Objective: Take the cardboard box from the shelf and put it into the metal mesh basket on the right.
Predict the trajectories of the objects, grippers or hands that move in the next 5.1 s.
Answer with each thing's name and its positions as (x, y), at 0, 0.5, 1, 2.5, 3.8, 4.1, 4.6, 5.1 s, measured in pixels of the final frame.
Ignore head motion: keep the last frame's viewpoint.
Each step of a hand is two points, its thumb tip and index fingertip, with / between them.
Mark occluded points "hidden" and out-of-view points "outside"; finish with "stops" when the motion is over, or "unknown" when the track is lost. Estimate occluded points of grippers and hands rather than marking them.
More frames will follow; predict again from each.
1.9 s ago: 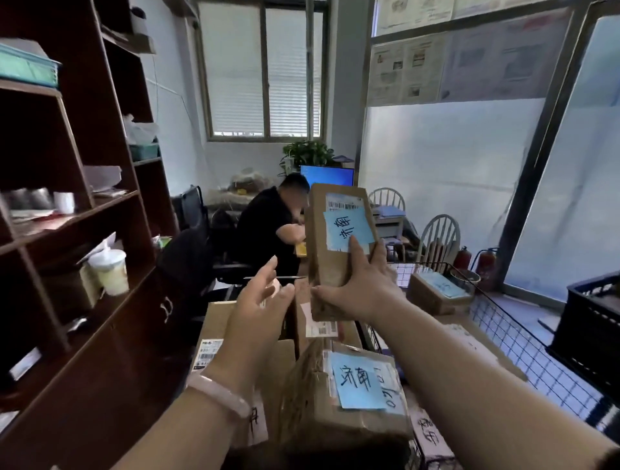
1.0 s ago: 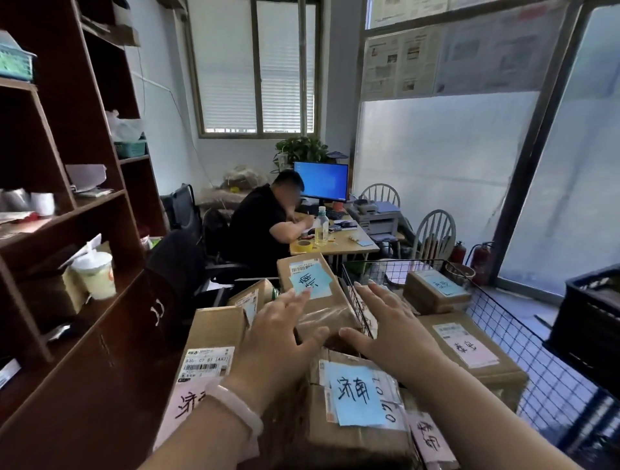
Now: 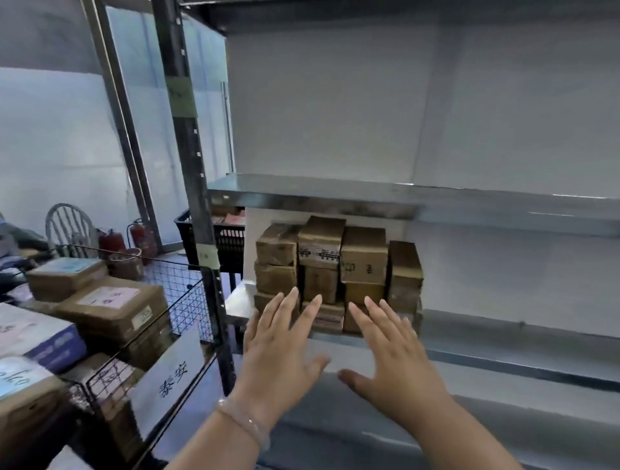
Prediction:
narrow cardboard box with blue 泰安 note: (405, 274) (405, 274) (415, 259) (245, 320) (120, 299) (90, 335) (91, 358) hidden
left hand: (331, 348)/(317, 289) (437, 307)/(423, 265) (442, 278)/(419, 260) (185, 375)/(199, 350) (25, 258)/(15, 247) (38, 264)/(20, 253) (40, 282)/(14, 270) (124, 312)/(101, 283)
right hand: (335, 364)/(356, 297) (445, 321)/(453, 275) (483, 291)/(478, 265) (302, 334)/(290, 300) (126, 298)/(89, 268) (76, 337)/(76, 306) (59, 341)/(61, 332) (140, 332)/(141, 289)

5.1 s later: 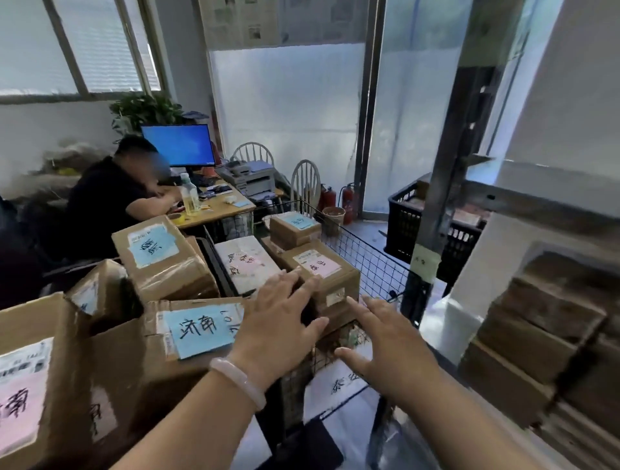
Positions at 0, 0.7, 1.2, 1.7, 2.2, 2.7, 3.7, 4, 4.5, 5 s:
flat cardboard box with pink 泰安 note: outside outside outside outside outside outside outside (361, 418) (349, 302) (329, 275)
left hand: (326, 313)/(315, 268) outside outside outside outside outside outside/(329, 445) (349, 409)/(343, 386) (348, 258)/(344, 273) (291, 237)/(287, 228)
right hand: (334, 345)/(348, 290) outside outside outside unknown

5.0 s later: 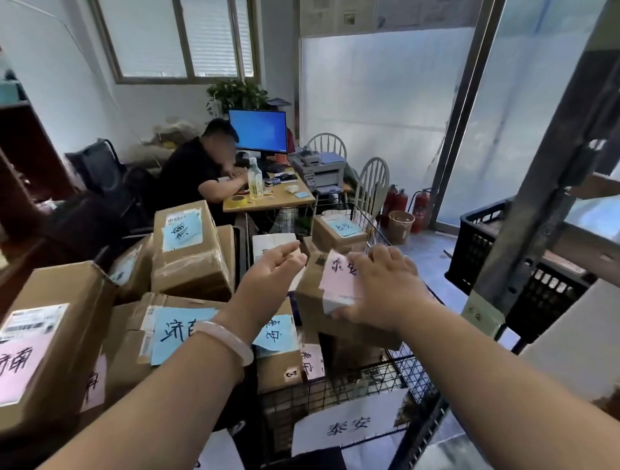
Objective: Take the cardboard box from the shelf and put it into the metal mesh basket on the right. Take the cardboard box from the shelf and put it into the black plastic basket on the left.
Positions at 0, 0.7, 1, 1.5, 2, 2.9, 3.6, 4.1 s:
flat cardboard box with pink 泰安 note: (347, 298) (360, 354) (364, 371) stops
left hand: (299, 252)/(301, 239) (331, 289)/(327, 262) (346, 314)/(340, 278) (430, 357)/(426, 291) outside unknown
right hand: (331, 313)/(348, 252) (383, 355)/(352, 324) (370, 357)/(351, 318) (435, 388)/(462, 322) unknown

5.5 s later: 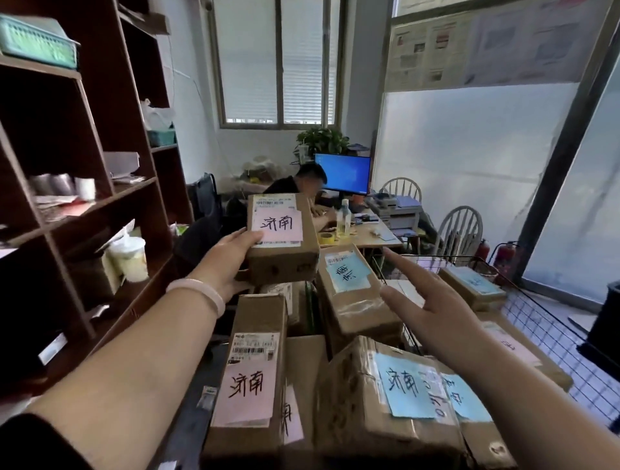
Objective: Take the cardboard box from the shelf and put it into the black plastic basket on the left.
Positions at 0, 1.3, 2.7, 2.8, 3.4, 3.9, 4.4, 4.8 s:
black-printed cardboard box with pink 济南 note: (281, 237) (283, 280) (266, 277) stops
left hand: (260, 232)/(264, 228) (270, 283)/(257, 261) (519, 391)/(533, 297) outside unknown
right hand: (380, 285)/(385, 243) (339, 276)/(355, 249) (531, 446)/(614, 375) outside unknown

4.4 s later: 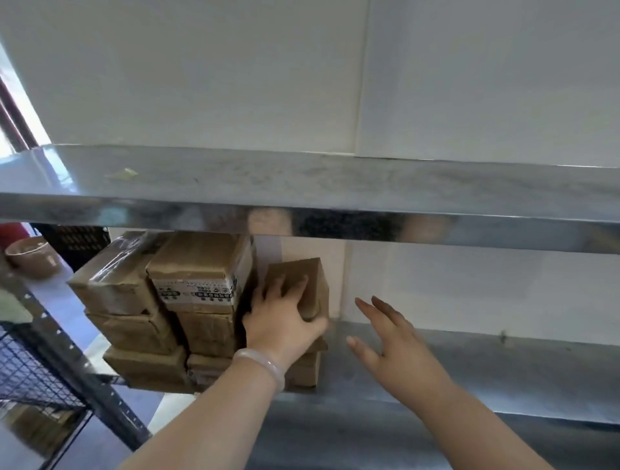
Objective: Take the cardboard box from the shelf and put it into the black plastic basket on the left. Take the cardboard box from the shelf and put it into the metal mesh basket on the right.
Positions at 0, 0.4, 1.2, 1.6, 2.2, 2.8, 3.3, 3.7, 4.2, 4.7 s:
yellow-taped cardboard box with pink 济南 note: (298, 296) (320, 335) outside hidden hidden hidden hidden hidden hidden hidden
left hand: (325, 317)/(305, 274) (304, 344)/(292, 314) outside unknown
right hand: (348, 336)/(357, 295) (369, 360)/(350, 310) outside unknown

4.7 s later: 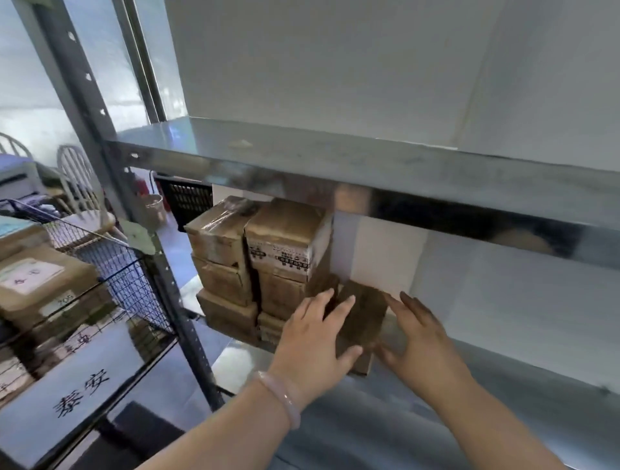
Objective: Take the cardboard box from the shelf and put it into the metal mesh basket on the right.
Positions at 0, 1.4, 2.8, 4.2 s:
red-striped cardboard box with pink 泰安 note: (360, 322) (220, 369) outside outside
left hand: (359, 343)/(351, 290) (169, 390)/(217, 374) outside outside
right hand: (370, 345)/(387, 290) (222, 437)/(262, 350) outside outside

